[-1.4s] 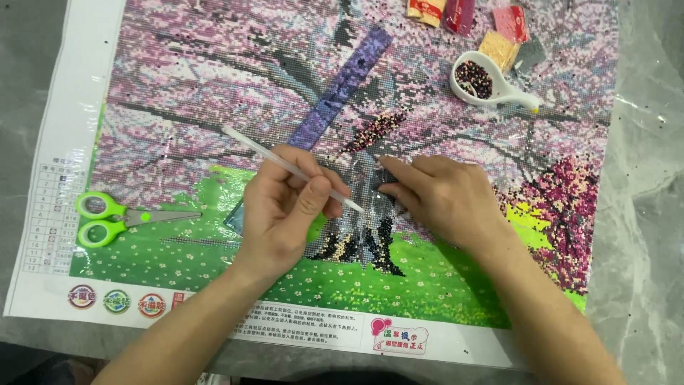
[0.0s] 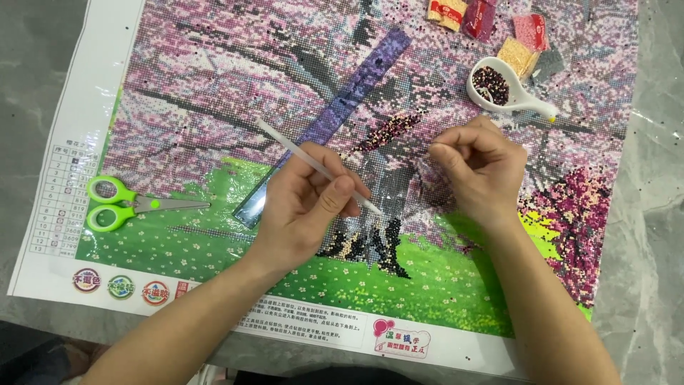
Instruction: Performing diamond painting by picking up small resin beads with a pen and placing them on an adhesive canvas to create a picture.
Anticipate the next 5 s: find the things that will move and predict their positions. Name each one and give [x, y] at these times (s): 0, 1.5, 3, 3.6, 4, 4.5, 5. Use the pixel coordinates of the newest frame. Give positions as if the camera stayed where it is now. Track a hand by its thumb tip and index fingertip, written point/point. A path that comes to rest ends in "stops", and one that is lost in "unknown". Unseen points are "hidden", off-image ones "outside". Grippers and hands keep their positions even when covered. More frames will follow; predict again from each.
translucent white diamond painting pen: [320, 168] [368, 291] [321, 248] [331, 220] [319, 209] [323, 217] [320, 225]
left hand: [351, 182]/[348, 183] [389, 283]/[404, 298] [374, 248]/[387, 243] [375, 244]/[386, 224] [369, 243]/[382, 224] [371, 247]/[383, 229] [372, 248]/[385, 234]
right hand: [431, 145]/[437, 145] [429, 235]/[426, 228] [421, 247]/[417, 234] [419, 265]/[414, 258] [417, 273]/[412, 262] [414, 268]/[408, 258] [412, 266]/[404, 260]

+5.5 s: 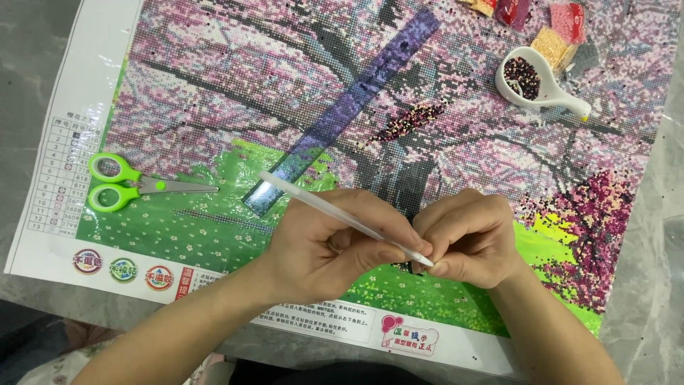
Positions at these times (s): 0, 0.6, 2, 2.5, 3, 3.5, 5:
translucent white diamond painting pen: [346, 219] [352, 213] [358, 174] [368, 186] [377, 193] [376, 189] [376, 184]
left hand: [402, 251]/[416, 237] [403, 250]/[417, 236] [387, 200]/[386, 192] [379, 214]/[377, 197] [387, 218]/[385, 203] stops
right hand: [432, 272]/[423, 261] [433, 272]/[423, 265] [460, 176]/[461, 172] [447, 168]/[447, 168] [443, 171]/[445, 169] [440, 171]/[444, 168] [404, 234]/[399, 236]

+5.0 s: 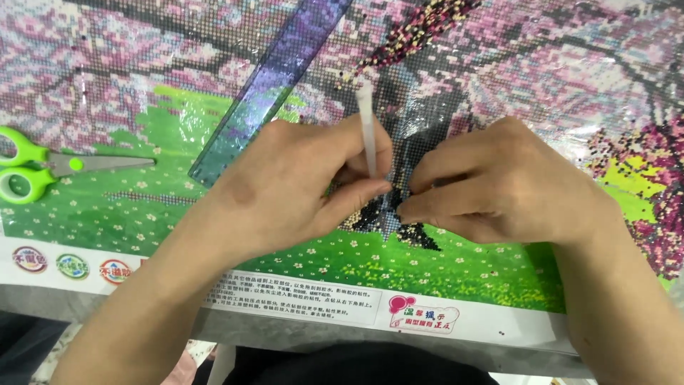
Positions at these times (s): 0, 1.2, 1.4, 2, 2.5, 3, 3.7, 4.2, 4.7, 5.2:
translucent white diamond painting pen: [370, 144] [349, 113] [332, 97] [336, 107] [376, 140] [384, 154] [384, 150] [379, 145] [367, 130] [358, 122]
left hand: [385, 193]/[380, 173] [379, 168]/[369, 151] [375, 149]/[362, 134] [381, 160]/[367, 146] [393, 183]/[385, 173] [395, 185]/[388, 176] [394, 188]/[389, 174] [393, 186]/[387, 174] [388, 177]/[383, 168] [389, 170]/[380, 157]
right hand: [411, 218]/[405, 216] [399, 210]/[386, 204] [389, 214]/[385, 204] [471, 209]/[456, 183] [436, 232]/[429, 219] [398, 228]/[399, 222] [392, 222]/[404, 222] [391, 215]/[406, 217] [391, 218]/[391, 214] [384, 219]/[391, 219]

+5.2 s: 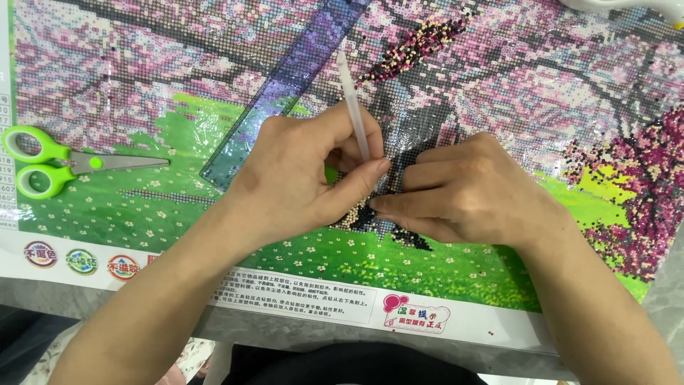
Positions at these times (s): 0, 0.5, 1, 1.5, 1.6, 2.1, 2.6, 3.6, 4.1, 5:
translucent white diamond painting pen: [357, 123] [355, 120] [358, 123] [370, 143] [373, 144] [377, 154] [376, 153] [367, 159] [351, 170] [333, 131]
left hand: [384, 166]/[376, 154] [384, 167]/[376, 155] [385, 166]/[376, 155] [385, 180]/[379, 174] [386, 181]/[382, 173] [387, 187]/[383, 176] [385, 188]/[383, 177] [383, 192]/[378, 182] [378, 198]/[368, 186] [375, 167]/[357, 162]

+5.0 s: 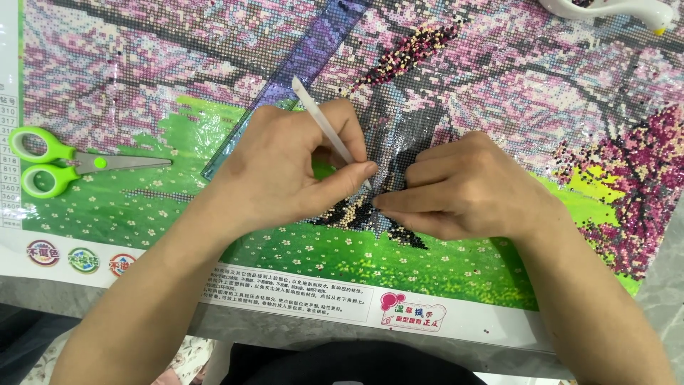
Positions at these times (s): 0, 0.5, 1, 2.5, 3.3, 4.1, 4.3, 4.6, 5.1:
translucent white diamond painting pen: [331, 133] [332, 175] [337, 207] [350, 208] [357, 221] [346, 331] [343, 352] [349, 372] [388, 374]
left hand: [371, 168]/[354, 163] [395, 225]/[383, 209] [398, 264]/[386, 235] [410, 269]/[398, 239] [414, 284]/[405, 261] outside/[407, 359] outside/[407, 382] outside outside
right hand: [388, 214]/[377, 208] [424, 254]/[417, 238] [436, 291]/[427, 272] [445, 289]/[432, 276] [447, 287]/[432, 276] outside/[477, 359] outside/[478, 371] outside outside

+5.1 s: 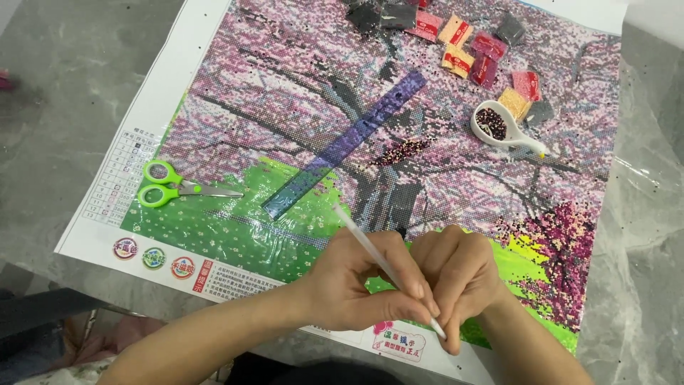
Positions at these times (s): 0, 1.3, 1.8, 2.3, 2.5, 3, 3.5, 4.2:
translucent white diamond painting pen: [390, 273] [344, 211] [354, 220] [358, 222] [357, 220] [352, 215] [351, 213] [343, 193]
left hand: [426, 314]/[417, 289] [375, 227]/[371, 223] [382, 233]/[373, 225] [385, 232]/[375, 225] [384, 230]/[375, 221] [381, 230]/[375, 220] [381, 228]/[375, 221] [372, 215]/[367, 212]
right hand: [455, 349]/[435, 323] [420, 308]/[407, 304] [383, 291]/[377, 288] [393, 271]/[382, 260] [393, 270]/[381, 257] [395, 269]/[380, 248] [395, 268]/[379, 246] [391, 265]/[375, 241]

